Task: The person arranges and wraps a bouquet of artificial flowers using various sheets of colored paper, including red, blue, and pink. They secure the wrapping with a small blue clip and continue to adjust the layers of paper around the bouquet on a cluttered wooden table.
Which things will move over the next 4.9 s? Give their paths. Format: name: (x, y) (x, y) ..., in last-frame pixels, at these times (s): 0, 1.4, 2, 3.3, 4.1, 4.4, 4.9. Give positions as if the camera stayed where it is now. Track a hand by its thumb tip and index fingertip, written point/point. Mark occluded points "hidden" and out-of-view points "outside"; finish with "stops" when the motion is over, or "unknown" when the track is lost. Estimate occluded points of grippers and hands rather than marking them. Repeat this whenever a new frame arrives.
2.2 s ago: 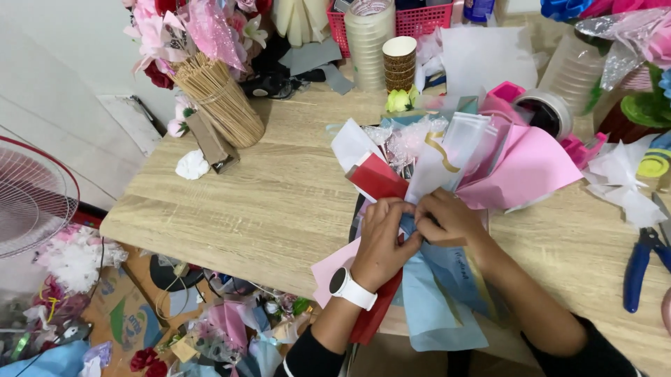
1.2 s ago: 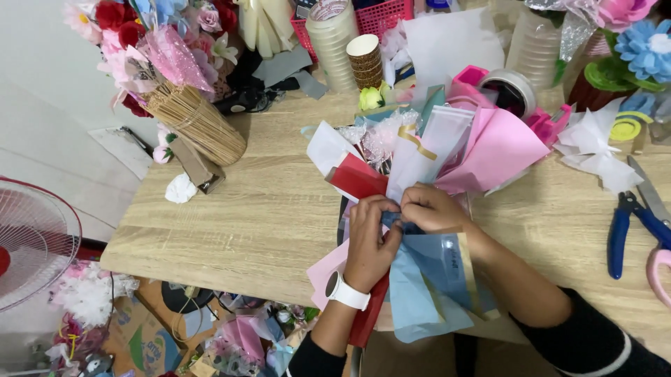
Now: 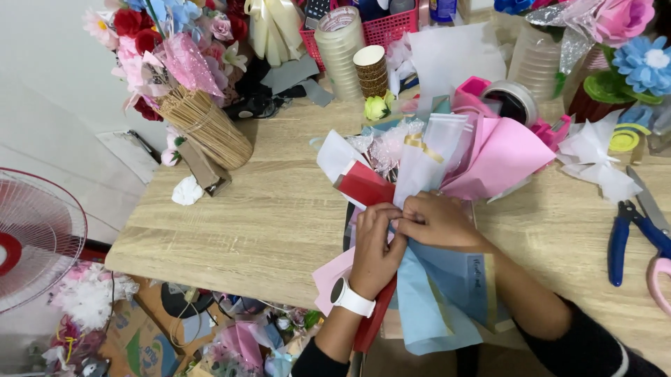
dark blue paper sheet with gold edge: (459, 274) (469, 281) (466, 220) (319, 279) (308, 250) (305, 239) (325, 296)
light pink paper sheet: (331, 276) (331, 276) (331, 276) (331, 276) (324, 305) (340, 277) (314, 240)
tied bouquet of colored wrapping papers: (425, 168) (418, 165) (405, 175) (415, 169) stops
left hand: (401, 232)/(404, 220) (398, 230)/(381, 210) (382, 228)/(379, 212) (299, 237)/(301, 217) (302, 228)/(304, 221) (332, 271)/(327, 231) (269, 231)/(307, 218)
right hand: (399, 227)/(413, 224) (430, 263)/(424, 240) (517, 225)/(504, 218) (363, 284)/(361, 251) (358, 299)/(334, 297) (361, 277)/(343, 269) (346, 259)/(318, 259)

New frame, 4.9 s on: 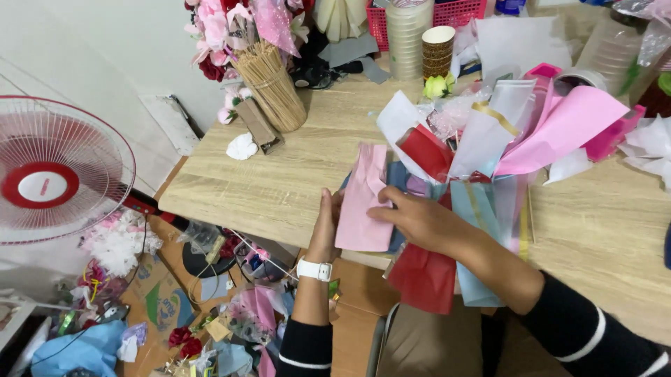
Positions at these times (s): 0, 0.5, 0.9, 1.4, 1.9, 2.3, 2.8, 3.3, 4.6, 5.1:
light pink paper sheet: (365, 201) (369, 197) (384, 214) (374, 210) (360, 214) (365, 209) (368, 211) (364, 211) (356, 213) (352, 207)
left hand: (325, 186)/(358, 182) (349, 196)/(354, 188) (361, 210)/(365, 208) (353, 200)/(353, 198) (337, 198)/(330, 173) (373, 205)/(368, 185) (369, 170)/(366, 158) (354, 162)/(359, 138) (390, 209)/(382, 185) (387, 194)/(388, 182)
right hand: (399, 219)/(372, 216) (403, 205)/(393, 199) (392, 191)/(379, 182) (404, 190)/(392, 187) (386, 224)/(386, 205) (388, 220)/(388, 202) (391, 221)/(387, 201) (397, 221)/(389, 202) (432, 189)/(416, 180) (479, 198)/(471, 186)

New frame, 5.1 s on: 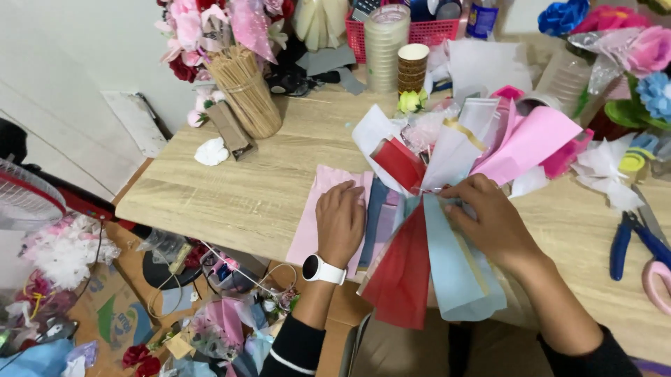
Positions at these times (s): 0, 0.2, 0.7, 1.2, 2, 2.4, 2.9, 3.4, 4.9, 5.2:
light pink paper sheet: (325, 215) (361, 273) stops
light blue paper sheet with gold edge: (459, 264) (459, 264) (475, 264) (485, 271) (491, 268) (514, 275) (518, 299) (529, 297) (371, 205) (352, 214)
tied bouquet of colored wrapping papers: (449, 157) (450, 160) (460, 162) (467, 162) (477, 166) (482, 170) (487, 169) (488, 175) (482, 169) (482, 169)
left hand: (361, 202)/(362, 191) (402, 222)/(403, 197) (440, 241)/(434, 197) (448, 245)/(439, 197) (449, 247)/(447, 211) (449, 245)/(451, 210) (448, 247)/(452, 215) (449, 248)/(453, 216) (328, 205)/(320, 191) (303, 183)/(313, 179)
right hand: (449, 208)/(442, 196) (444, 215)/(442, 207) (465, 245)/(468, 218) (486, 255)/(475, 233) (484, 244)/(470, 224) (493, 258)/(472, 227) (500, 281)/(477, 255) (524, 288)/(503, 252) (410, 206)/(389, 204) (392, 217)/(373, 212)

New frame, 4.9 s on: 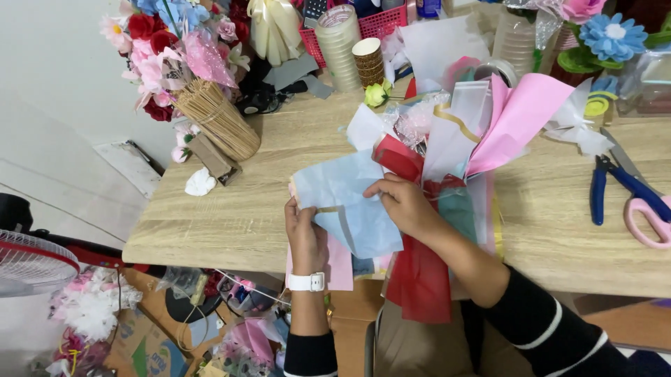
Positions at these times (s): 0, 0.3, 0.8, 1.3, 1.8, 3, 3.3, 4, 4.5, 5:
light blue paper sheet with gold edge: (346, 201) (330, 213) (333, 224) (341, 222) (333, 213) (343, 208) (333, 210) (338, 209) (353, 212) (336, 206)
left hand: (313, 209)/(303, 197) (283, 194)/(294, 188) (277, 212)/(298, 200) (318, 234)/(309, 206) (317, 213)/(288, 186) (320, 184)/(320, 170) (322, 179)/(320, 171) (315, 176)/(317, 162) (331, 193)/(330, 176) (427, 204)/(419, 190)
right hand: (386, 194)/(366, 196) (371, 208)/(352, 207) (366, 217)/(351, 219) (372, 212)/(356, 196) (366, 204)/(345, 184) (352, 234)/(347, 213) (354, 235)/(348, 215) (354, 234)/(347, 215) (375, 191)/(360, 190) (453, 201)/(449, 190)

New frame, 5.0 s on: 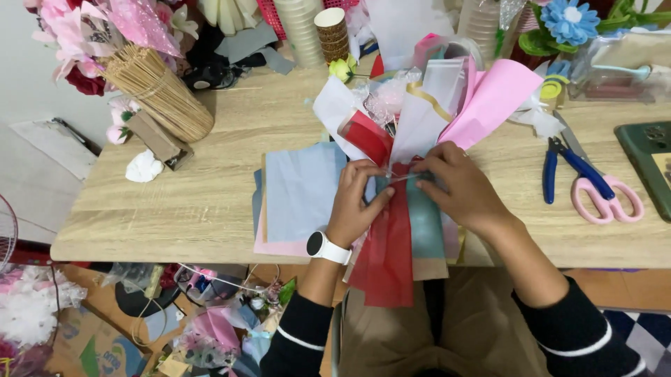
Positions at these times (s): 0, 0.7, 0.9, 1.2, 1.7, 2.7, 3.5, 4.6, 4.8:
red paper sheet: (386, 249) (370, 242) (469, 216) (380, 221) (343, 189) (298, 201) (297, 196) (314, 197) (296, 190)
left hand: (394, 189)/(386, 173) (384, 182)/(391, 175) (386, 180)/(391, 171) (328, 167)/(363, 169) (339, 168)/(344, 148) (264, 188)/(253, 184) (269, 185)/(249, 158) (299, 170)/(292, 147) (307, 200)/(296, 181)
right hand: (420, 185)/(416, 173) (404, 212)/(388, 205) (430, 205)/(401, 214) (378, 165)/(386, 156) (368, 187)/(355, 152) (334, 209)/(329, 205) (334, 203)/(335, 201) (311, 217)/(312, 186) (330, 194)/(317, 175)

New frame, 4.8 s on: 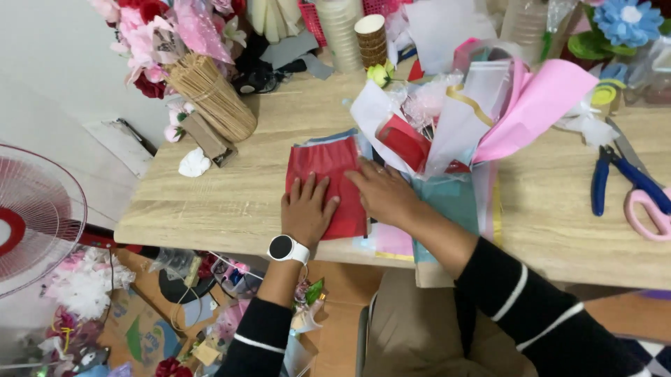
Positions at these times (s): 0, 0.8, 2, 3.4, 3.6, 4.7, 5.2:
dark blue paper sheet with gold edge: (330, 137) hidden hidden (296, 148) (296, 150) hidden hidden
light blue paper sheet with gold edge: (362, 147) hidden hidden (250, 177) hidden hidden hidden
red paper sheet: (327, 188) (315, 180) (314, 181) (322, 178) stops
left hand: (337, 199)/(327, 180) (323, 188)/(316, 172) (322, 191)/(318, 170) (340, 157)/(344, 140) (370, 177)/(377, 163) (466, 224)/(442, 187) (465, 226)/(444, 195)
right hand: (360, 193)/(347, 175) (381, 224)/(362, 230) (391, 229)/(385, 224) (401, 196)/(375, 191) (461, 171)/(446, 169) (471, 170)/(470, 171) (480, 164)/(473, 166)

